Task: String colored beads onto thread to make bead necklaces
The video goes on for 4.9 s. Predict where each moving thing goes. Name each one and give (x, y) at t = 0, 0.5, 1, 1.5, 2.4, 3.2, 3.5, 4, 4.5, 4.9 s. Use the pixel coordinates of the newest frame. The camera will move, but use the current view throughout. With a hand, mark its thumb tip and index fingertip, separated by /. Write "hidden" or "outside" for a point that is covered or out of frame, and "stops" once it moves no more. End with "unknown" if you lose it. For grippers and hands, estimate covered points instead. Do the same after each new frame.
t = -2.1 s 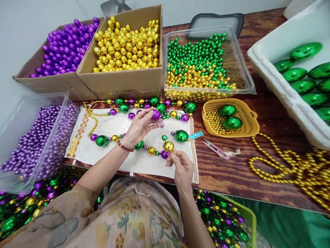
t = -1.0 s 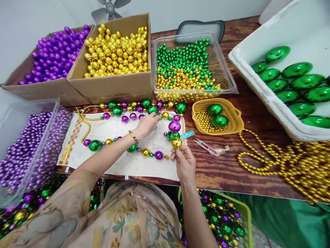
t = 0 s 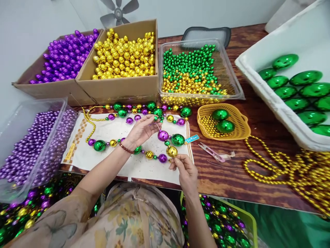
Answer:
long beading needle: (158, 127) (160, 128) (161, 128) hidden hidden (169, 121) (166, 123) (164, 125) (163, 128) (171, 129)
medium gold bead: (172, 152) (172, 151) (172, 151) (177, 152) (180, 154) (179, 150) (177, 151) (176, 152) (174, 151) (166, 144)
medium purple bead: (163, 136) (164, 135) (165, 136) (171, 136) (175, 138) (173, 131) (169, 134) (168, 134) (165, 134) (164, 129)
small green bead: (167, 143) (168, 143) (168, 143) (175, 144) (179, 145) (176, 140) (173, 142) (171, 143) (169, 142) (165, 136)
small gold bead: hidden hidden hidden hidden hidden (165, 113) (160, 114) (159, 117) (160, 120) (164, 121)
left hand: (156, 117)/(156, 117) (157, 119)/(157, 118) (159, 120)/(158, 120) (161, 123)/(162, 125) (176, 92)/(180, 91) (164, 110)/(169, 110) (159, 112)/(163, 112) (159, 113)/(163, 114) (160, 117)/(162, 117) (164, 116)/(167, 118)
right hand: (175, 157)/(174, 160) (175, 157)/(174, 160) (176, 158)/(174, 160) (182, 158)/(178, 162) (188, 158)/(183, 162) (184, 156)/(181, 159) (182, 158)/(180, 161) (180, 159)/(177, 162) (177, 157)/(175, 160) (167, 150)/(167, 153)

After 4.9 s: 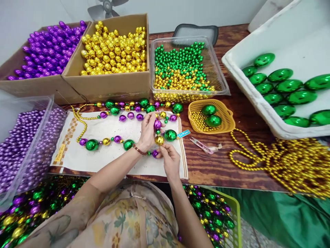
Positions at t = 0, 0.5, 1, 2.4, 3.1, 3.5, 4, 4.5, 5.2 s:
long beading needle: (164, 124) (174, 125) (189, 117) (253, 86) (284, 88) (274, 117) (260, 154) (198, 152) (200, 156)
medium gold bead: (159, 140) hidden hidden (144, 136) (155, 136) (157, 138) stops
medium purple bead: (157, 125) hidden hidden (145, 132) (147, 134) (144, 137) (147, 137) stops
left hand: (157, 112)/(160, 114) (174, 128)/(174, 121) (167, 129)/(167, 132) (145, 128)/(146, 130) (145, 133)/(145, 135) (139, 135)/(141, 137) (140, 133)/(142, 135) (167, 119)/(168, 119) (228, 126)/(216, 117)
right hand: (161, 146)/(160, 149) (173, 126)/(172, 126) (188, 113)/(188, 116) (212, 118)/(204, 124) (223, 118)/(216, 122) (235, 132)/(228, 134) (250, 151)/(245, 150) (200, 156)/(198, 151) (194, 161)/(186, 157)

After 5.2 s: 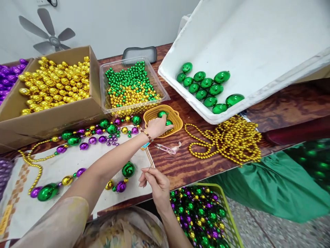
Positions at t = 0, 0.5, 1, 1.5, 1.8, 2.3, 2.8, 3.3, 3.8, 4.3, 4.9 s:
long beading needle: (151, 165) (132, 147) (81, 153) (95, 163) (91, 165) (90, 164) (92, 165) (90, 164) (92, 165) (93, 136) (65, 117)
large green bead: (168, 123) (114, 133) (81, 155) (73, 149) (74, 144) (74, 144) (66, 151) (62, 156) (75, 160) (103, 145) (83, 130)
left hand: (174, 126)/(166, 120) (111, 135)/(115, 126) (73, 158)/(77, 144) (58, 148)/(68, 141) (59, 141)/(70, 141) (60, 141)/(69, 141) (52, 152)/(58, 142) (49, 159)/(54, 146) (64, 164)/(69, 150) (92, 146)/(98, 141) (108, 141)/(107, 143)
right hand: (146, 172)/(139, 171) (125, 161)/(121, 158) (83, 159)/(83, 153) (97, 179)/(97, 177) (98, 183)/(96, 181) (98, 182)/(97, 181) (96, 176)/(94, 176) (94, 175)/(92, 176) (94, 172)/(91, 173) (103, 155)/(105, 157) (80, 144)/(84, 145)

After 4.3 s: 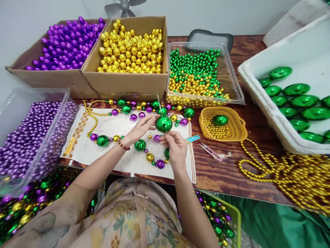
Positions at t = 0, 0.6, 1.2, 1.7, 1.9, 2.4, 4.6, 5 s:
long beading needle: (161, 112) (163, 85) (138, 127) (138, 126) (137, 126) (139, 126) (315, 51) (214, 87)
large green bead: (163, 124) (165, 103) (143, 135) (144, 136) (143, 136) (139, 130) (151, 135) (150, 132)
small lilac bead: hidden hidden (127, 112) (127, 113) (127, 114) (132, 118) hidden hidden
left hand: (158, 121)/(162, 119) (161, 121)/(161, 123) (126, 110)/(127, 110) (126, 109)/(128, 110) (126, 109)/(129, 111) (130, 111)/(136, 116) (157, 123)/(157, 126) (145, 127)/(147, 129)
right hand: (166, 133)/(164, 135) (166, 115)/(165, 117) (148, 143)/(147, 146) (149, 144)/(148, 147) (149, 145)/(148, 148) (146, 138)/(146, 140) (272, 63)/(252, 78) (197, 100)/(196, 95)

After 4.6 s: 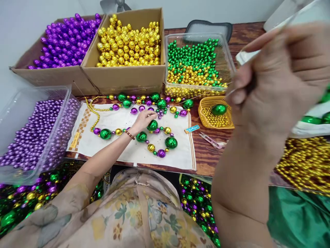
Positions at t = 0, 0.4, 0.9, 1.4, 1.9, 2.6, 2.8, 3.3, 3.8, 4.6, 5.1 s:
long beading needle: (286, 22) (207, 69) (197, 66) (184, 96) (176, 113) (168, 106) (168, 106) (170, 106) (175, 105) (154, 107) (152, 112)
medium gold bead: hidden hidden hidden hidden hidden hidden hidden hidden hidden (140, 103) (139, 95)
left hand: (157, 115)/(158, 118) (146, 120)/(148, 122) (144, 121)/(147, 123) (142, 115)/(145, 115) (154, 112)/(153, 109) (135, 118)/(138, 114) (136, 115)/(139, 111) (140, 54)/(142, 53) (147, 59)/(143, 61) (141, 101)/(140, 99) (135, 91)/(140, 93)
right hand: (252, 37)/(237, 54) (192, 83)/(192, 79) (183, 99)/(183, 93) (180, 111)/(181, 108) (177, 123)/(177, 123) (171, 118)/(172, 119) (172, 119)/(172, 120) (172, 118)/(172, 118) (178, 116)/(177, 117) (161, 119)/(161, 120) (161, 125)/(159, 126)

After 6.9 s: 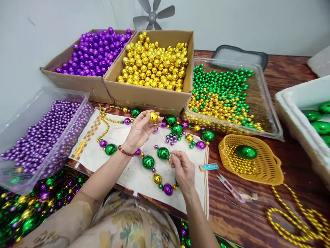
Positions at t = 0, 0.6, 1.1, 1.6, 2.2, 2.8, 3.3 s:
long beading needle: (163, 138) (163, 136) (172, 115) (195, 127) (192, 134) (167, 131) (164, 135)
medium gold bead: (153, 117) (154, 121) (178, 130) (195, 140) (193, 145) (176, 147) (171, 147)
left hand: (151, 112)/(153, 111) (152, 116)/(156, 114) (157, 124)/(161, 121) (158, 138)/(160, 139) (171, 136)/(169, 135) (158, 121)/(160, 119) (155, 119)/(154, 118)
right hand: (173, 155)/(169, 155) (172, 150)/(168, 152) (178, 138)/(178, 139) (190, 146)/(192, 147) (190, 152)/(191, 153) (179, 155)/(177, 155) (176, 156)/(174, 157)

